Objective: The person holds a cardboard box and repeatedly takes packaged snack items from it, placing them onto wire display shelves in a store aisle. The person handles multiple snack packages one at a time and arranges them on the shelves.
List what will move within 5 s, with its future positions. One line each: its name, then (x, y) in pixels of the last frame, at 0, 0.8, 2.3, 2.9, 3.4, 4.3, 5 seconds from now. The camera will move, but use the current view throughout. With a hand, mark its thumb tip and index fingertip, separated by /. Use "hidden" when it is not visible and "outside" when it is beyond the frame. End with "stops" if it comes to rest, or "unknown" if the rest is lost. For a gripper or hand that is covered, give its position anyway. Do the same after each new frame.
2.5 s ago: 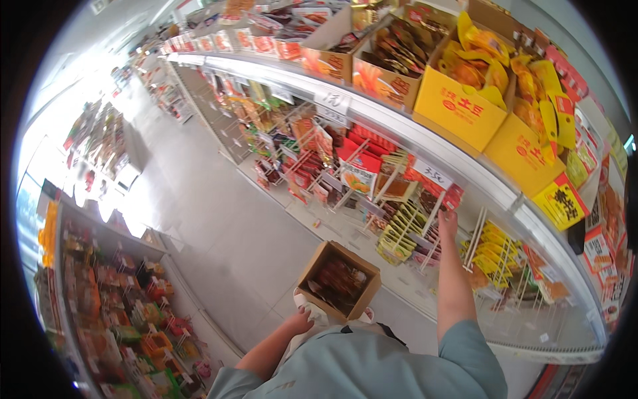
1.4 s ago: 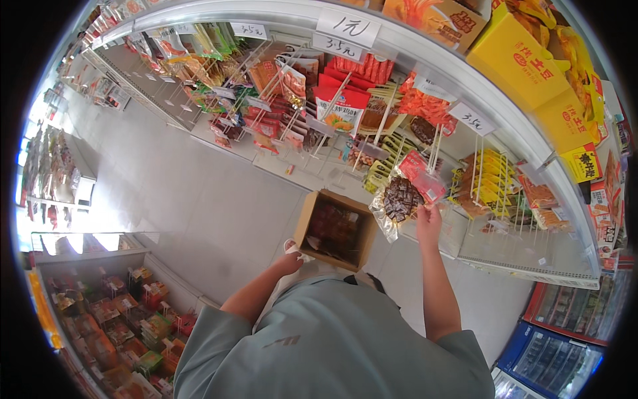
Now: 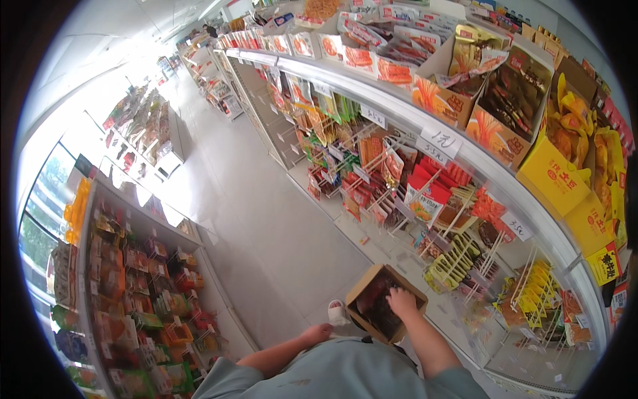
dark snack packet with red top: (490, 232) (490, 232) (457, 280) (384, 306) (386, 302) (386, 302) hidden
dark snack packet with red top: hidden hidden hidden hidden hidden (486, 256) (386, 303)
left hand: (330, 332)/(331, 329) (364, 324)/(365, 320) (324, 326)/(322, 323) (341, 312)/(341, 309) (317, 325)/(315, 322) (331, 338)/(329, 337) (335, 323)/(334, 319)
right hand: (390, 298)/(393, 295) (402, 315)/(401, 311) (451, 295)/(446, 297) (388, 316)/(393, 316) (429, 291)/(432, 292) (481, 262)/(479, 261) (400, 310)/(405, 307)

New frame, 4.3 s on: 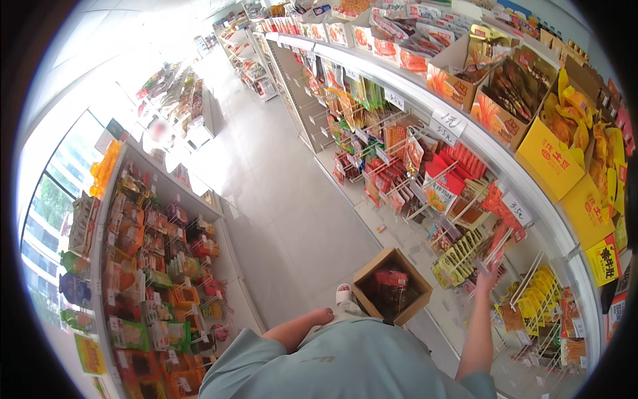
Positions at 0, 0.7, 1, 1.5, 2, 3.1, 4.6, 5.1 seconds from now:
dark snack packet with red top: (492, 253) (391, 285) (385, 287) (395, 288) (395, 288) hidden hidden hidden
dark snack packet with red top: hidden hidden hidden (506, 233) (498, 237) (392, 285) (392, 283) hidden
cream packet of orange snack strips: hidden hidden hidden hidden hidden (469, 210) (459, 224) (404, 272)
left hand: (333, 315)/(331, 314) (339, 301)/(339, 298) (318, 306)/(317, 303) (338, 314)/(337, 310) (326, 320)/(325, 318) (353, 297)/(358, 294) (321, 306)/(321, 303) (334, 279)/(335, 276)
right hand: (488, 259)/(486, 259) (403, 295)/(408, 292) (389, 289)/(392, 285) (483, 262)/(493, 260) (500, 247)/(499, 250) (399, 286)/(404, 281) (459, 232)/(459, 234) (415, 272)/(419, 275)

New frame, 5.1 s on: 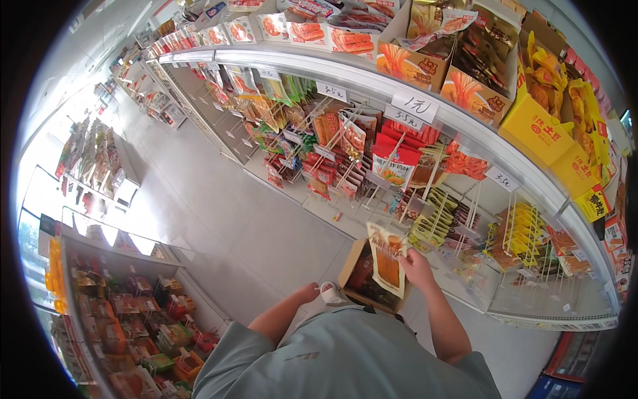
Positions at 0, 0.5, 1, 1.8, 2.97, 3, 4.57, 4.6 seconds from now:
cream packet of orange snack strips: (387, 259) (377, 281) (377, 281) (377, 281) hidden hidden hidden hidden
cream packet of orange snack strips: hidden hidden (422, 172) (407, 230) (380, 281) stops
cream packet of orange snack strips: hidden hidden hidden hidden (434, 175) (434, 175) (407, 229) (403, 234)
left hand: (319, 290)/(318, 286) (314, 315)/(312, 311) (333, 346)/(331, 344) (336, 314)/(334, 312) (305, 309)/(303, 307) (307, 310)/(305, 307) (342, 324)/(338, 320) (341, 323)/(338, 318)
right hand: (401, 258)/(406, 258) (394, 249)/(395, 237) (440, 171)/(442, 165) (426, 224)/(426, 230) (411, 256)/(414, 245) (418, 252)/(420, 242) (418, 239)/(419, 241) (415, 244)/(417, 245)

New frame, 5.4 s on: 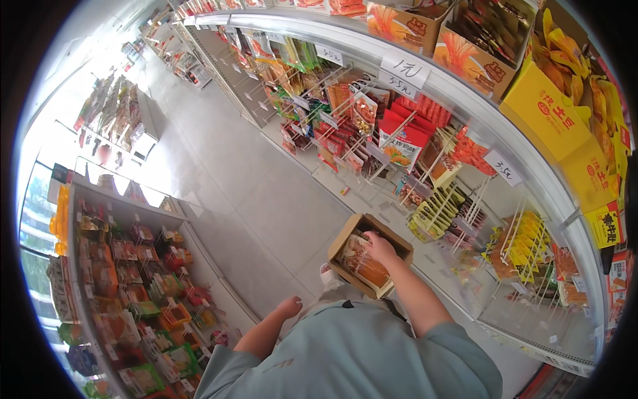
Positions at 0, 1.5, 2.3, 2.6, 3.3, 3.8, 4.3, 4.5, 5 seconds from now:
cream packet of orange snack strips: (437, 160) (387, 229) (368, 263) (367, 261) (367, 261) (367, 261) (367, 261) (367, 261) hidden
cream packet of orange snack strips: hidden hidden hidden hidden (436, 165) (426, 176) (408, 205) (408, 214) (376, 253)
left hand: (300, 304)/(299, 300) (326, 299)/(324, 295) (313, 311)/(311, 308) (316, 310)/(314, 305) (319, 326)/(315, 322) (318, 309)/(316, 305) (309, 290)/(308, 287) (306, 285)/(305, 281) (307, 291)/(306, 287)
right hand: (366, 243)/(366, 236) (402, 234)/(406, 237) (366, 247)/(368, 242) (389, 239)/(388, 233) (446, 154)/(456, 147) (439, 182)/(441, 187) (421, 214)/(421, 225) (422, 216)/(423, 226) (386, 241)/(391, 244)

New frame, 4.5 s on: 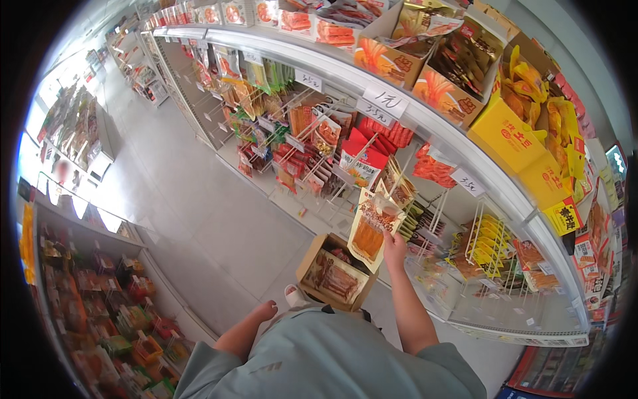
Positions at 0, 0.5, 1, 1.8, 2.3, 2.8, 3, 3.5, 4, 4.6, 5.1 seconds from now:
cream packet of orange snack strips: (373, 229) (344, 270) (335, 282) (332, 278) (332, 278) hidden hidden hidden hidden hidden hidden
cream packet of orange snack strips: hidden (388, 192) (388, 192) (388, 196) (367, 254) (335, 278) (339, 275) (339, 275) (339, 275) hidden hidden
cream packet of orange snack strips: hidden hidden hidden hidden (392, 190) (392, 190) (392, 190) (395, 191) (371, 245) (339, 280) (337, 277)
left hand: (276, 307)/(274, 303) (279, 313)/(276, 310) (274, 327)/(271, 323) (296, 327)/(291, 323) (293, 324)/(290, 321) (286, 325)/(283, 321) (284, 326)/(282, 323) (289, 328)/(286, 323) (291, 325)/(288, 321) (286, 328)/(283, 324) (287, 329)/(283, 325)
right hand: (386, 230)/(388, 240) (353, 257)/(358, 259) (329, 267)/(331, 262) (389, 208)/(390, 213) (373, 244)/(375, 244) (334, 257)/(334, 249) (362, 232)/(367, 226) (395, 204)/(396, 212) (371, 244)/(376, 248) (343, 255)/(344, 251) (392, 210)/(399, 211)

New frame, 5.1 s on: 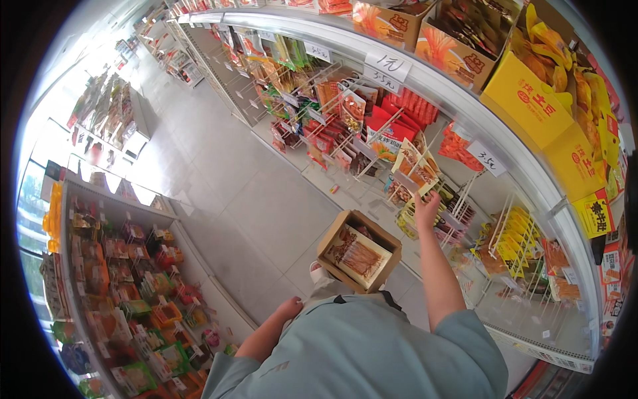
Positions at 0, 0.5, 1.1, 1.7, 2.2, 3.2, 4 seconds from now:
cream packet of orange snack strips: (416, 170) (390, 204) (358, 257) (351, 255) (351, 255) hidden hidden
cream packet of orange snack strips: hidden (421, 167) (421, 167) (422, 172) (372, 244) (360, 256) (357, 256)
left hand: (302, 304)/(299, 299) (302, 302)/(301, 298) (303, 303)/(301, 299) (299, 301)/(298, 297) (304, 298)/(303, 294) (295, 290)/(294, 286) (274, 283)/(275, 279)
right hand: (420, 192)/(427, 194) (389, 217)/(390, 211) (364, 238)/(368, 225) (420, 181)/(423, 184) (386, 232)/(385, 235) (358, 267)/(361, 265) (355, 258)/(360, 251)

